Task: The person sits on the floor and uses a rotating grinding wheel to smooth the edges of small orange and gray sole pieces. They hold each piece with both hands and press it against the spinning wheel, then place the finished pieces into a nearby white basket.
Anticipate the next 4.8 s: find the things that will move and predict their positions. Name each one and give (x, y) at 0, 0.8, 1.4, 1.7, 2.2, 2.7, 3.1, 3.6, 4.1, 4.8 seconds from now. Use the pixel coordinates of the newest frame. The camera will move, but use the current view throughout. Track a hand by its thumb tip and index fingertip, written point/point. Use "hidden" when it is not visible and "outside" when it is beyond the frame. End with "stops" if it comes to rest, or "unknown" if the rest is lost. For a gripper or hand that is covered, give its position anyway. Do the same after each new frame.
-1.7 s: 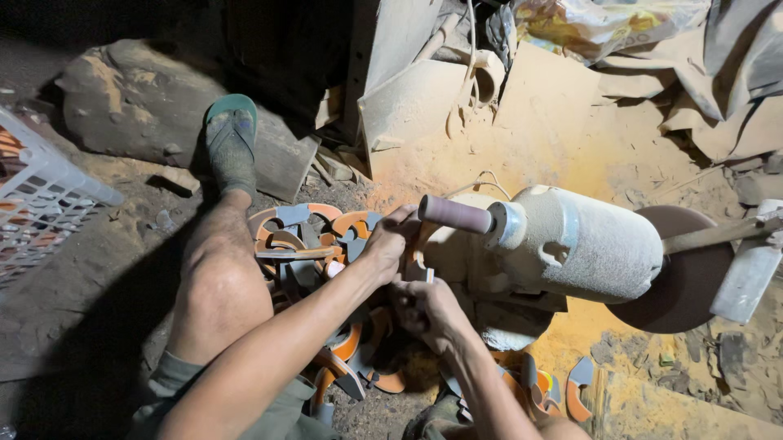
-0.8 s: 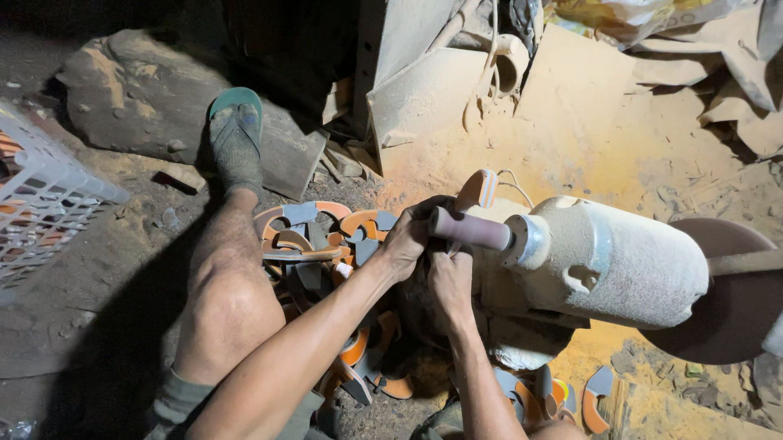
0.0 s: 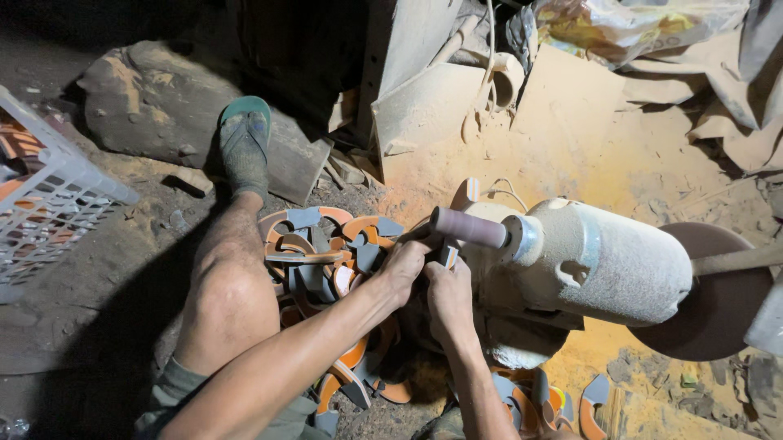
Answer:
curved orange and gray sole piece: (458, 213) (452, 230) (451, 240) (453, 240) (453, 239) (453, 239) (438, 260) (454, 237) (452, 241) (437, 272)
left hand: (436, 245)/(447, 241) (440, 223)/(449, 218) (435, 244)/(443, 245) (437, 239)/(447, 232) (433, 218)/(443, 219) (440, 223)/(446, 218) (426, 244)/(436, 250) (444, 218)/(450, 217) (438, 229)/(440, 224) (418, 241)/(422, 251)
right hand: (430, 267)/(428, 265) (434, 263)/(452, 272) (439, 270)/(457, 278) (440, 271)/(457, 278) (445, 262)/(449, 263) (446, 262)/(450, 263) (449, 286)/(443, 285) (446, 260)/(443, 259) (449, 268)/(447, 259) (448, 302)/(443, 303)

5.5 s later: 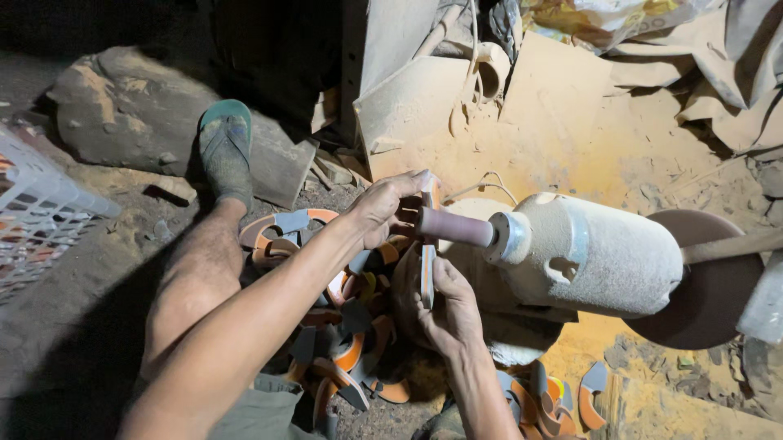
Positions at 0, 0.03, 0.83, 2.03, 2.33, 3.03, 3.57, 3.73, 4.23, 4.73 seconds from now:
curved orange and gray sole piece: (428, 244) (428, 244) (425, 268) (433, 249) (431, 253) (431, 275) (426, 298) (422, 293) (420, 285) (418, 269)
left hand: (426, 176)/(438, 183) (427, 175)/(439, 182) (432, 208)/(444, 230) (417, 181)/(434, 188) (417, 179)/(438, 194) (443, 216)/(443, 223) (425, 254)/(437, 267) (425, 256)/(436, 259) (421, 231)/(437, 234) (410, 228)/(428, 241)
right hand: (441, 263)/(426, 264) (443, 260)/(429, 263) (431, 286)/(416, 284) (447, 264)/(438, 269) (446, 263)/(442, 269) (432, 292)/(421, 285) (435, 287)/(406, 308) (432, 278)/(405, 302) (433, 267)/(412, 284) (399, 294)/(398, 303)

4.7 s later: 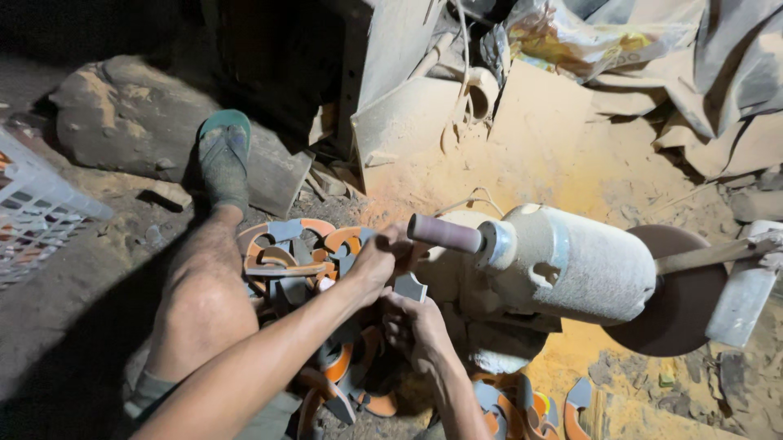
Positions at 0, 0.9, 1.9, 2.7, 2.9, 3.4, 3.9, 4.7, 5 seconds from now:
curved orange and gray sole piece: (409, 269) (444, 214) (423, 242) (425, 219) (427, 219) (415, 269) (438, 267) (426, 254) (427, 246)
left hand: (400, 230)/(418, 243) (422, 229)/(427, 224) (416, 243)/(428, 238) (422, 236)/(428, 233) (423, 235)/(431, 235) (412, 265)/(422, 252) (407, 234)/(407, 248) (424, 229)/(432, 219) (421, 208)/(432, 214)
right hand: (391, 292)/(389, 301) (400, 258)/(397, 274) (409, 276)/(415, 280) (418, 270)/(423, 284) (417, 270)/(427, 277) (396, 286)/(392, 282) (469, 279)/(461, 281) (403, 261)/(405, 277) (404, 257)/(408, 273)

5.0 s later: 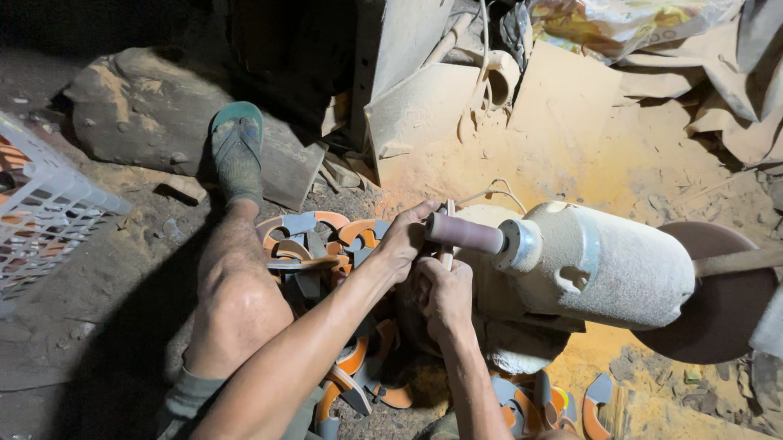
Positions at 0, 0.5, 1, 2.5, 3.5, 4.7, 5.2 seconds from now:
curved orange and gray sole piece: (448, 247) (448, 249) (444, 266) (437, 255) (443, 260) (437, 293) (441, 271)
left hand: (441, 206)/(453, 213) (447, 220)/(458, 212) (433, 253)/(446, 236) (436, 225)/(440, 218) (438, 239)/(447, 230) (434, 250)/(448, 248) (441, 217)/(451, 217)
right hand: (423, 259)/(427, 276) (424, 261)/(426, 280) (416, 284)/(420, 305) (418, 259)/(420, 273) (427, 278)/(430, 292) (455, 276)/(436, 293) (449, 243)/(435, 261)

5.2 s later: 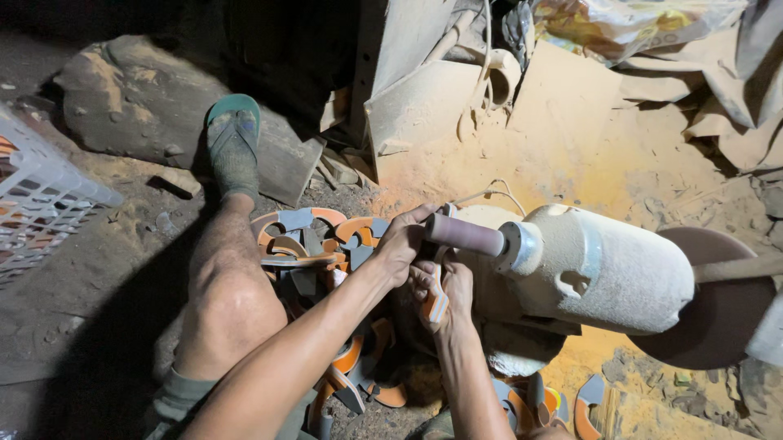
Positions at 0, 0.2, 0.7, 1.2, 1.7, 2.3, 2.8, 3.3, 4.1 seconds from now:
curved orange and gray sole piece: (438, 271) (440, 267) (432, 296) (437, 305) (441, 270) (443, 299) (439, 292) (438, 260) (428, 311)
left hand: (439, 217)/(450, 218) (446, 216)/(453, 208) (435, 250)/(450, 241) (436, 257)/(456, 265) (434, 213)/(446, 227) (436, 247)/(452, 252) (438, 253)/(449, 246) (436, 213)/(444, 207) (430, 265)/(441, 262)
right hand: (447, 243)/(432, 261) (447, 242)/(436, 251) (449, 270)/(429, 289) (457, 289)/(438, 295) (453, 254)/(448, 261) (457, 275)/(443, 283) (451, 271)/(425, 292) (438, 251)/(426, 260) (441, 303)/(430, 304)

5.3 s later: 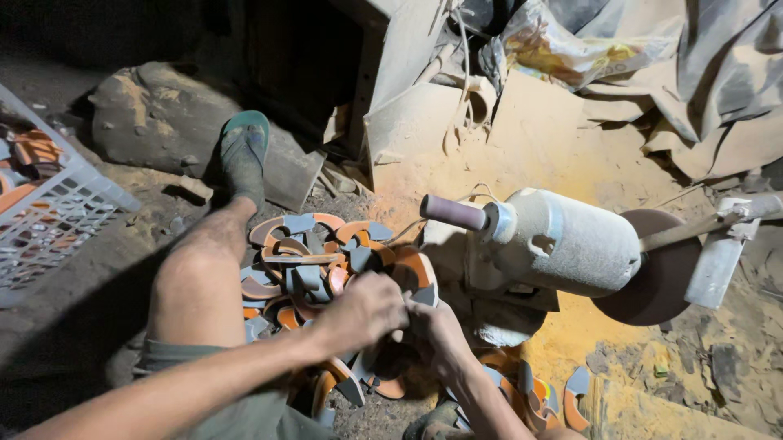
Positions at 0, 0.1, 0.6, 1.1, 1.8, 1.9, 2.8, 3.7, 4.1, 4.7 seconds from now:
curved orange and gray sole piece: (417, 269) (427, 261) (417, 249) (416, 250) (413, 248) (410, 245) (421, 207) (418, 255) (420, 253) (414, 247)
left hand: (403, 317)/(399, 309) (388, 249)/(390, 248) (419, 234)/(427, 245) (418, 230)/(426, 237) (410, 228)/(419, 225) (406, 224)/(417, 217) (412, 191)/(420, 191) (422, 227)/(431, 238) (423, 235)/(428, 237) (407, 222)/(416, 217)
right hand: (411, 298)/(404, 296) (404, 294)/(405, 288) (393, 278)/(394, 276) (391, 276)/(396, 274) (394, 279)/(393, 273) (393, 277)/(394, 267) (410, 250)/(407, 258) (394, 283)/(397, 281) (372, 275)/(373, 268) (385, 274)/(382, 275)

